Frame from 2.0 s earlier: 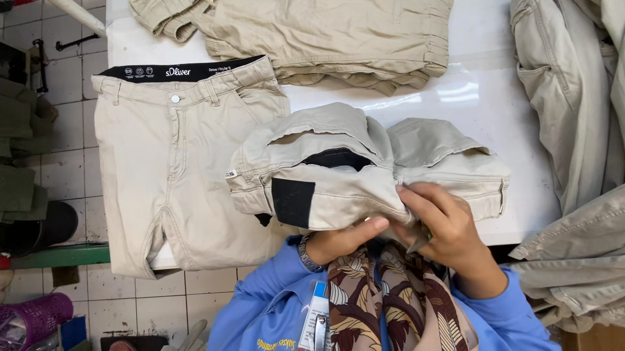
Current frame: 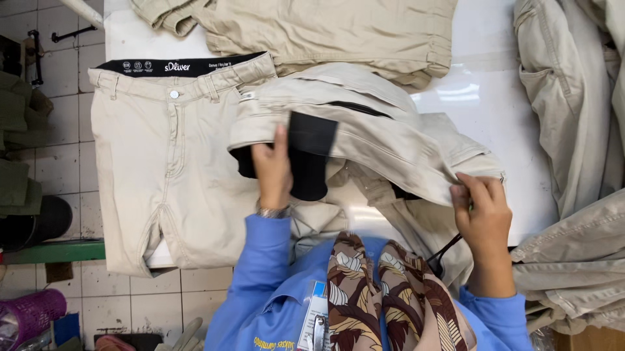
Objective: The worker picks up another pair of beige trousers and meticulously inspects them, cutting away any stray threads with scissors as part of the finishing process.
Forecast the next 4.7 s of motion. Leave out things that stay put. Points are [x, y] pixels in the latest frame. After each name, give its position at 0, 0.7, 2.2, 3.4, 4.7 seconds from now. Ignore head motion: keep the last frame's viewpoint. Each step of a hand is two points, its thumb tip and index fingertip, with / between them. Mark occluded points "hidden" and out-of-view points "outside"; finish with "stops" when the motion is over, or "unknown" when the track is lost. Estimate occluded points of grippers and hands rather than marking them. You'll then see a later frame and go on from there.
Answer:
beige trousers with black inner waistband: [366, 141] [387, 166] [372, 124] [376, 133] [388, 142]
green-handled thread snips on black cord: hidden hidden [411, 67] [455, 162] hidden
left hand: [286, 137]/[280, 128] [201, 135]/[189, 113] [362, 204]/[347, 205] [378, 149]/[381, 152] [375, 221]/[362, 178]
right hand: [458, 196]/[461, 182] [575, 183]/[594, 158] [387, 85]/[387, 78] [408, 180]/[401, 161] [374, 204]/[373, 189]

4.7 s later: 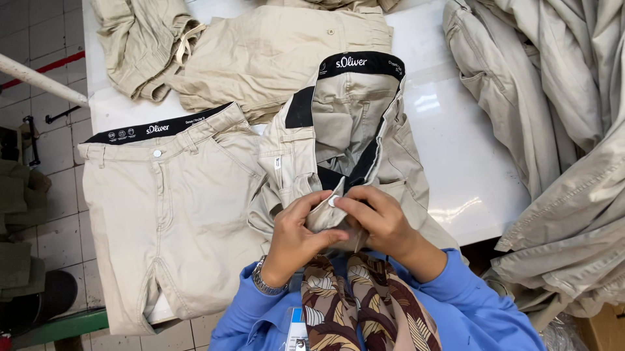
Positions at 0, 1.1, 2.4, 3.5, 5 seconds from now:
beige trousers with black inner waistband: [344, 161] [345, 160] [343, 181] [340, 188] [370, 173]
green-handled thread snips on black cord: hidden [333, 203] hidden hidden [484, 154]
left hand: [346, 235]/[330, 197] [320, 220]/[316, 215] [337, 199]/[319, 202] [323, 190]/[340, 166] [295, 168]/[310, 155]
right hand: [341, 219]/[339, 206] [322, 210]/[316, 204] [362, 225]/[354, 219] [356, 258]/[352, 260] [457, 150]/[472, 129]

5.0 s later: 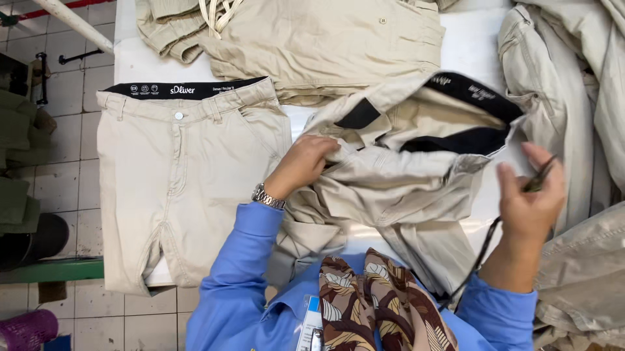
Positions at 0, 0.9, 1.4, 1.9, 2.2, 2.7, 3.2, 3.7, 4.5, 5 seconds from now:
beige trousers with black inner waistband: [400, 175] [411, 197] [400, 199] [370, 197] [380, 195] [358, 258] outside [106, 231] [184, 169] [184, 169]
green-handled thread snips on black cord: [537, 178] [544, 200] [515, 176] [469, 297] hidden hidden hidden hidden hidden hidden
left hand: [322, 157]/[341, 146] [371, 147]/[348, 179] [369, 168]/[347, 190] [287, 240]/[272, 217] [325, 292]/[317, 281] outside unknown
right hand: [500, 167]/[522, 150] [489, 215]/[490, 182] [473, 185]/[477, 147] [497, 220]/[510, 198] [433, 124]/[407, 111] [442, 119]/[424, 110] outside [176, 151]/[209, 123] outside [491, 282]/[477, 302]

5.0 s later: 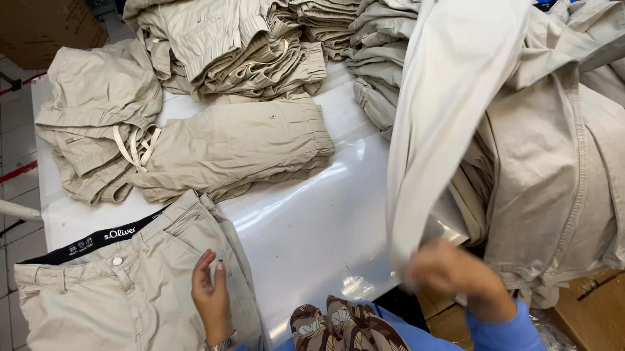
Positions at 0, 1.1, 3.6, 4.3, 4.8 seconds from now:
beige trousers with black inner waistband: [454, 107] [455, 208] [381, 329] [312, 169] [317, 196]
green-handled thread snips on black cord: [435, 296] [435, 296] [435, 296] [435, 296] [419, 306]
left hand: [220, 270]/[215, 261] [397, 315]/[386, 262] [187, 328]/[189, 311] [350, 295]/[351, 294] [254, 215]/[233, 189]
right hand: [414, 269]/[413, 290] [447, 168]/[515, 134] [496, 223]/[501, 231] [404, 339]/[409, 314] [359, 302]/[353, 270]

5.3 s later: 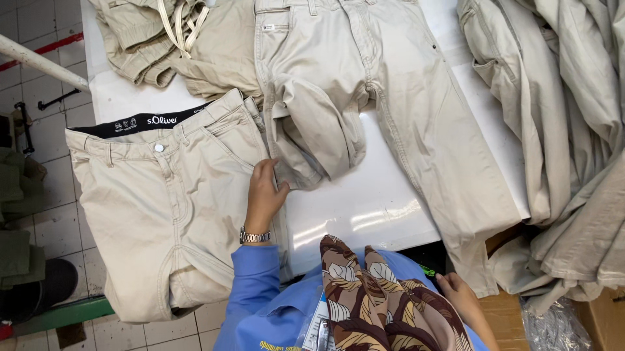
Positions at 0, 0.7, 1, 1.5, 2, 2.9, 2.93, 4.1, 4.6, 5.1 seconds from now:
beige trousers with black inner waistband: [366, 102] [362, 111] [360, 108] [359, 107] [363, 113] [365, 119] [363, 117] [356, 116] [369, 112] [359, 100]
green-handled thread snips on black cord: [428, 272] [495, 236] [448, 146] [421, 164] [388, 218] [420, 176] [418, 175] [428, 172] [509, 212] [449, 79]
left hand: [285, 188]/[278, 163] [284, 192]/[289, 180] [272, 185]/[274, 181] [349, 235]/[316, 223] [350, 218]/[348, 211] [297, 218]/[313, 200] [299, 219]/[320, 198] [329, 270]/[334, 281] [253, 238]/[264, 228] [354, 154]/[375, 137]
right hand: [438, 280]/[444, 295] [503, 242]/[495, 255] [445, 187]/[447, 173] [422, 177]/[426, 164] [365, 232]/[370, 210] [411, 177]/[405, 194] [409, 177]/[403, 193] [396, 179]/[413, 182] [485, 214]/[511, 209] [451, 62]/[439, 50]

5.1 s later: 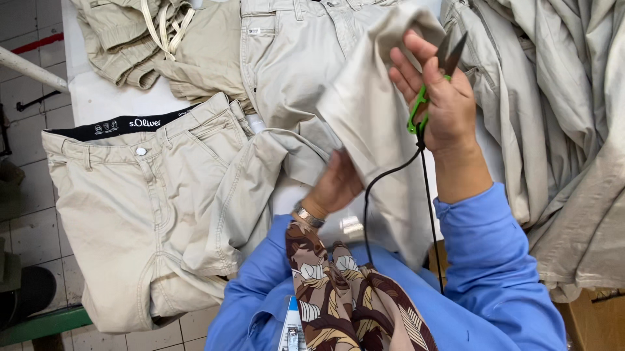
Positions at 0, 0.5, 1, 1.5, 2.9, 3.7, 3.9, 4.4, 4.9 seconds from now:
beige trousers with black inner waistband: [347, 102] [336, 107] [332, 106] [333, 119] [331, 106] [327, 109] [327, 108] [323, 116] [326, 119]
green-handled thread snips on black cord: [435, 83] [401, 205] [389, 208] [464, 247] [384, 238] [424, 210] [440, 202] [453, 183] hidden
left hand: [341, 156]/[363, 139] [335, 222]/[311, 186] [348, 212]/[353, 189] [305, 237]/[283, 235] [352, 232]/[358, 197] [360, 243]/[347, 217] [370, 243]/[365, 241] [374, 278]/[359, 247] [333, 253]/[316, 219]
right hand: [436, 66]/[425, 54] [378, 214]/[380, 201] [358, 214]/[367, 197] [445, 213]/[449, 225] [362, 204]/[356, 203] [398, 218]/[399, 223] [410, 210]/[409, 217] [427, 187]/[428, 194] unknown

